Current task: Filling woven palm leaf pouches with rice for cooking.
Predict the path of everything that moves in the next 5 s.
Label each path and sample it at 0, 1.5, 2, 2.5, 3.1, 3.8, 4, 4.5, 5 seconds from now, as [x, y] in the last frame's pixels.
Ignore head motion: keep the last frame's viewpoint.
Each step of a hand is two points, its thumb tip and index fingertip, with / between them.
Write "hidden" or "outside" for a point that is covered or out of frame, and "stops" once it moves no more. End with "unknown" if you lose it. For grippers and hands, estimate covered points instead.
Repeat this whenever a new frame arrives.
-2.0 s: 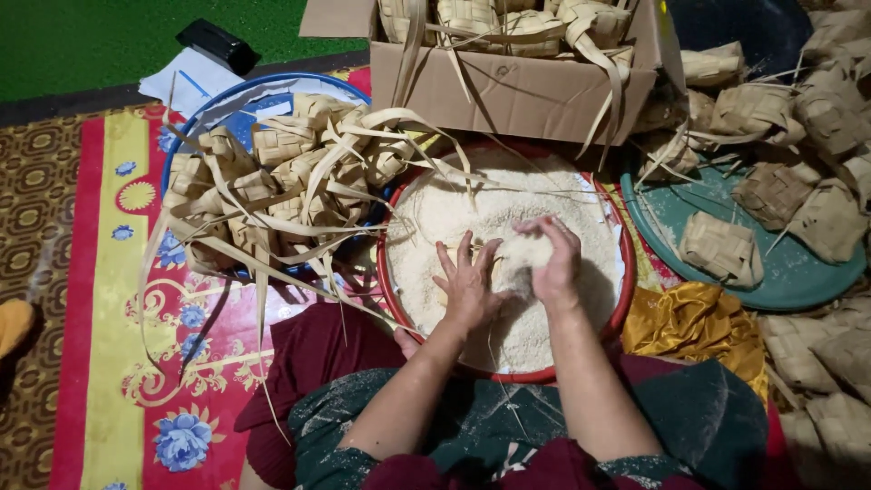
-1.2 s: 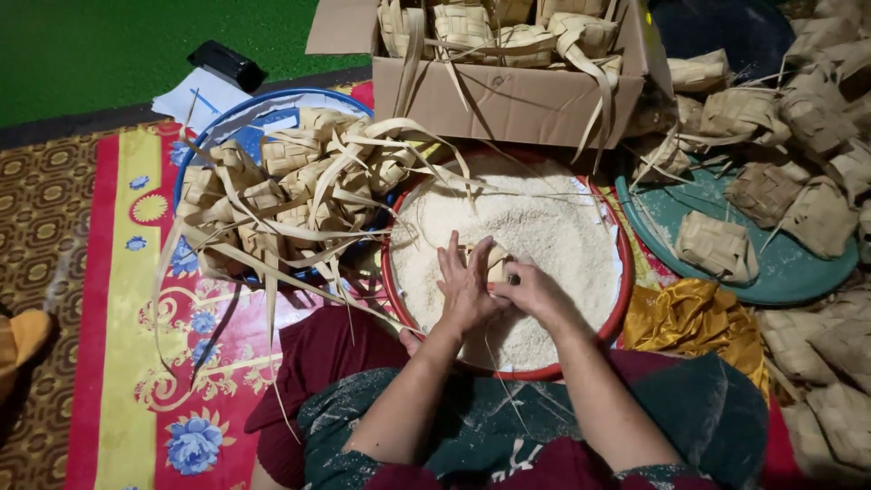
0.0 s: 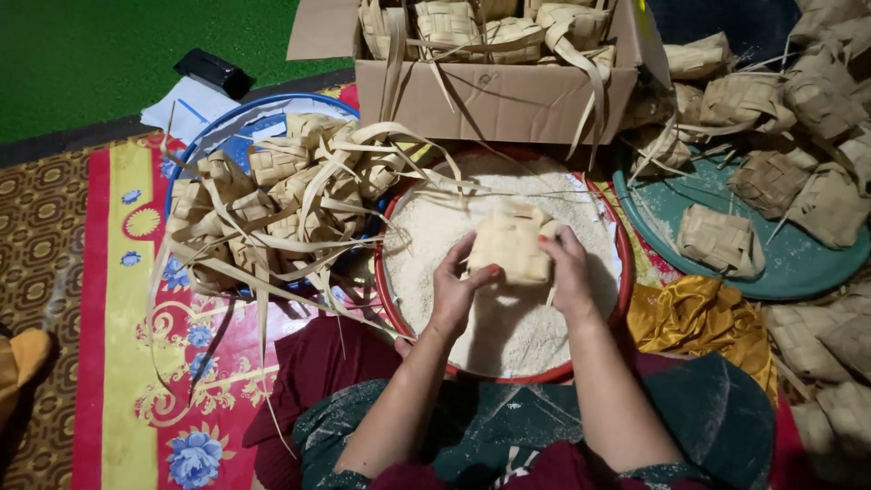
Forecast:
woven palm leaf pouch: [512, 248] [512, 246] [501, 248] [511, 251] [497, 254] [484, 270] [483, 272] [496, 279] [489, 286]
left hand: [500, 268]/[473, 234] [533, 293]/[512, 224] [540, 284]/[487, 206] [527, 302]/[507, 238] [511, 285]/[462, 224] [516, 296]/[489, 252] [505, 290]/[484, 257] [502, 276]/[485, 247] [464, 241]/[478, 244]
right hand: [535, 242]/[540, 238] [583, 277]/[577, 278] [590, 294]/[584, 290] [534, 243]/[532, 235] [517, 242]/[525, 245] [488, 255]/[475, 242] [498, 272]/[467, 258] [520, 288]/[513, 255] [524, 273]/[513, 269]

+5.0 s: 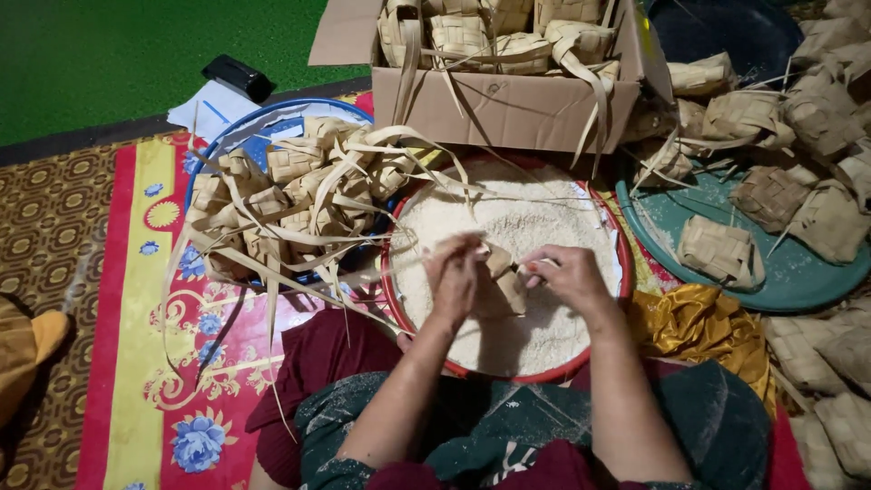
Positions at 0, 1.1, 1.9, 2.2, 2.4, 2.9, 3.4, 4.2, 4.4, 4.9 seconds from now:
woven palm leaf pouch: [497, 283] [521, 273] [506, 259] [449, 222] [361, 160] [267, 134] [273, 133] hidden hidden hidden
left hand: [474, 239]/[488, 243] [535, 241]/[540, 230] [480, 215]/[482, 211] [415, 175]/[418, 175] [300, 122]/[315, 119] [233, 132]/[236, 134] [270, 135]/[253, 152] [694, 121]/[713, 109] [697, 89]/[720, 74] [691, 95]/[694, 75]
right hand: [531, 270]/[521, 266] [532, 258]/[529, 250] [570, 222]/[567, 212] [543, 239]/[540, 230] [542, 240]/[537, 233] [528, 234]/[523, 227] [532, 254]/[524, 242] [672, 204]/[667, 199] [645, 206]/[649, 201] [701, 206]/[694, 202]

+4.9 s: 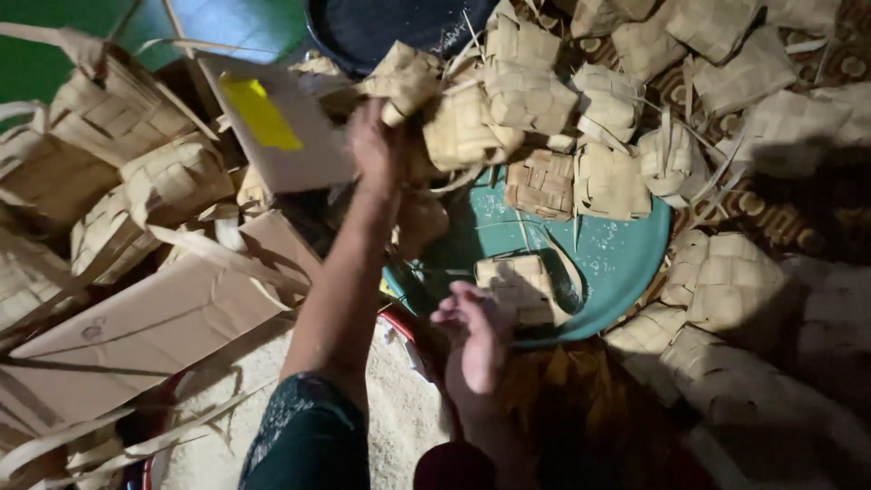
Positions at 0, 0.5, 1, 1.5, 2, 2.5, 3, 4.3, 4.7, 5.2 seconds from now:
woven palm leaf pouch: [465, 129] [502, 212] [516, 225] stops
woven palm leaf pouch: [403, 90] [402, 77] [402, 77] [402, 77] [402, 77] [403, 75] [439, 119] hidden hidden hidden
woven palm leaf pouch: hidden hidden hidden [478, 139] [523, 146] stops
left hand: [399, 117]/[385, 97] [502, 218]/[478, 178] [372, 136]/[338, 116] [437, 180]/[453, 126] [325, 85]/[296, 95] [385, 124]/[381, 122] [413, 163]/[408, 154] outside outside outside
right hand: [463, 294]/[459, 284] [515, 295]/[511, 288] [487, 291]/[477, 282] [475, 297]/[469, 286] [477, 301]/[468, 292] [462, 296]/[454, 287] [482, 297]/[475, 281] outside/[332, 489] outside outside

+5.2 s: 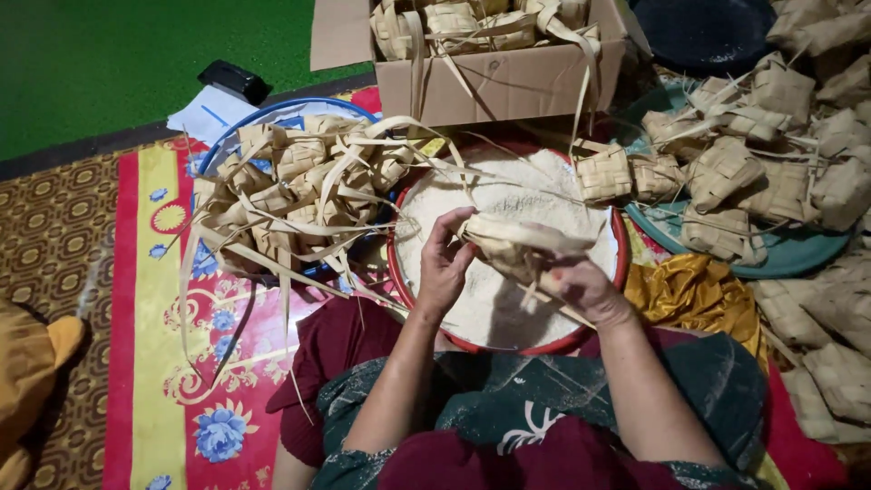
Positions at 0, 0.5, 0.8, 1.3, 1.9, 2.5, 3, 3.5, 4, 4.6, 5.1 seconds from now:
woven palm leaf pouch: [506, 248] [525, 262] [525, 266] [517, 271] [499, 272] [494, 257] [419, 241] [412, 240] [488, 269] [492, 269] [494, 264]
left hand: [483, 243]/[472, 209] [494, 252]/[502, 224] [490, 237]/[498, 217] [487, 234]/[493, 218] [465, 238]/[461, 231] [510, 244]/[483, 215] [440, 226]/[403, 204] [395, 221]/[370, 197] [511, 270]/[495, 236] [512, 273]/[501, 239] [520, 270]/[502, 237]
right hand: [548, 279]/[523, 235] [493, 282]/[497, 297] [510, 287]/[515, 235] [508, 291]/[519, 236] [496, 293]/[506, 244] [476, 293]/[508, 229] [566, 255]/[581, 221] [481, 326]/[483, 315] [551, 223]/[553, 210] [567, 200]/[551, 197] [587, 171]/[553, 176]

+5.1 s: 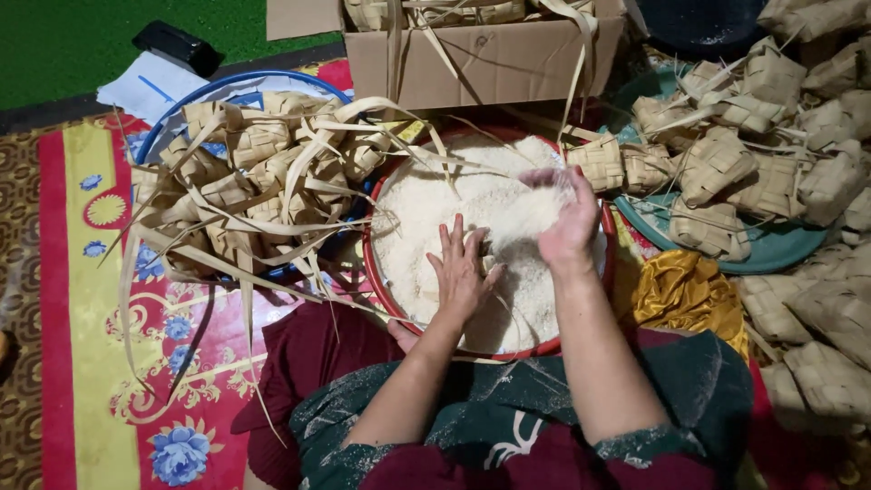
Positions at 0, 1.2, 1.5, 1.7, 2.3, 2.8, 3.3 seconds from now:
right hand: [580, 166]/[543, 170] [583, 161]/[541, 165] [546, 230]/[540, 240] [551, 223]/[531, 216] [576, 142]/[530, 155] [550, 238]/[534, 243] [555, 146]/[538, 159]

